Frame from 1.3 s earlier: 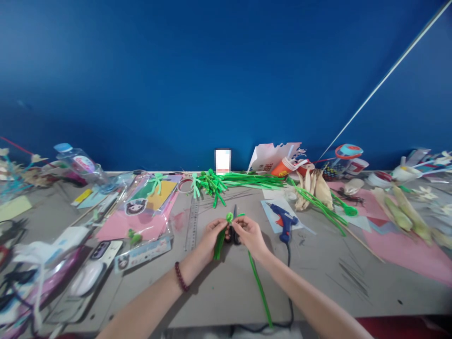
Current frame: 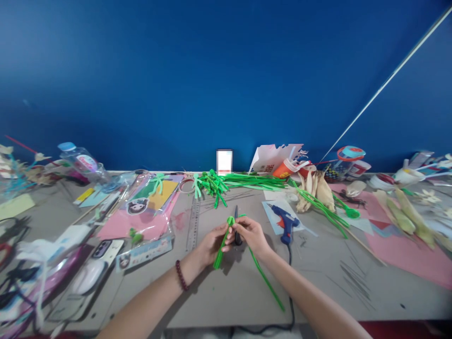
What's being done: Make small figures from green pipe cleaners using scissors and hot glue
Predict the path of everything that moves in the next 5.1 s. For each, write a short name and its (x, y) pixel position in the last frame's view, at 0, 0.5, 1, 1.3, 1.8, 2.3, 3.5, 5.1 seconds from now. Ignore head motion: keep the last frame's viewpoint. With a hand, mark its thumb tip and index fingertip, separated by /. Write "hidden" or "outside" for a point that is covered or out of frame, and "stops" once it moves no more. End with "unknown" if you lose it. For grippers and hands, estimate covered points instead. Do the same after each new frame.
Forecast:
left hand: (231, 226)/(230, 233) (235, 227)/(234, 229) (233, 223)/(233, 230) (232, 223)/(232, 231) (232, 224)/(232, 229) (231, 223)/(230, 226) (227, 222)/(224, 220) (227, 224)/(227, 223)
right hand: (234, 223)/(234, 226) (236, 222)/(237, 225) (235, 222)/(238, 223) (235, 223)/(235, 224) (236, 221)/(236, 224) (236, 222)/(235, 223) (229, 236)/(222, 226) unknown

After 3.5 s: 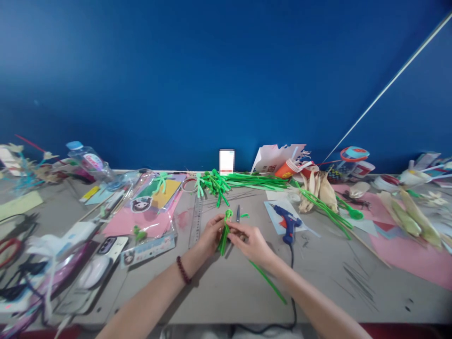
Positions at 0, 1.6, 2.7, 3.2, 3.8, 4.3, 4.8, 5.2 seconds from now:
blue hot glue gun: (289, 221) hidden (294, 218) (280, 223) (255, 236) (247, 241) (249, 240) (258, 242)
left hand: (229, 221)/(226, 219) (230, 223)/(229, 222) (230, 218)/(229, 221) (229, 217)/(229, 222) (232, 224)/(232, 222) (233, 232)/(234, 229) (230, 225)/(229, 223) (227, 216)/(225, 216)

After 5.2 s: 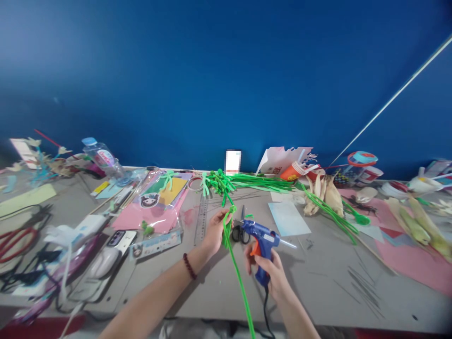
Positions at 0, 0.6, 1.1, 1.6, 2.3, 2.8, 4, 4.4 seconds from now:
blue hot glue gun: (264, 241) (261, 234) (261, 234) (260, 235) (262, 233) (289, 224) (298, 224) (300, 224)
right hand: (255, 256)/(251, 252) (256, 241)/(255, 246) (253, 241)/(252, 245) (251, 243)/(251, 247) (255, 242)/(255, 248) (292, 225)/(286, 240) (297, 227)/(302, 245) (272, 220)/(277, 235)

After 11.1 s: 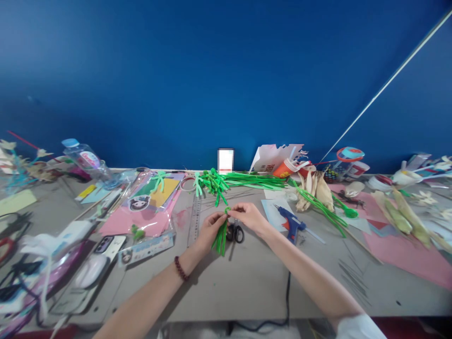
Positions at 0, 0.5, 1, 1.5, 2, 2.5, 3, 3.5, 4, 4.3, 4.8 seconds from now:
left hand: (228, 216)/(228, 218) (225, 215)/(225, 218) (224, 215)/(225, 220) (227, 217)/(227, 219) (229, 216)/(229, 224) (227, 215)/(228, 224) (230, 217)/(228, 219) (226, 215)/(226, 222) (229, 218)/(231, 223) (232, 219)/(230, 229) (228, 216)/(232, 223)

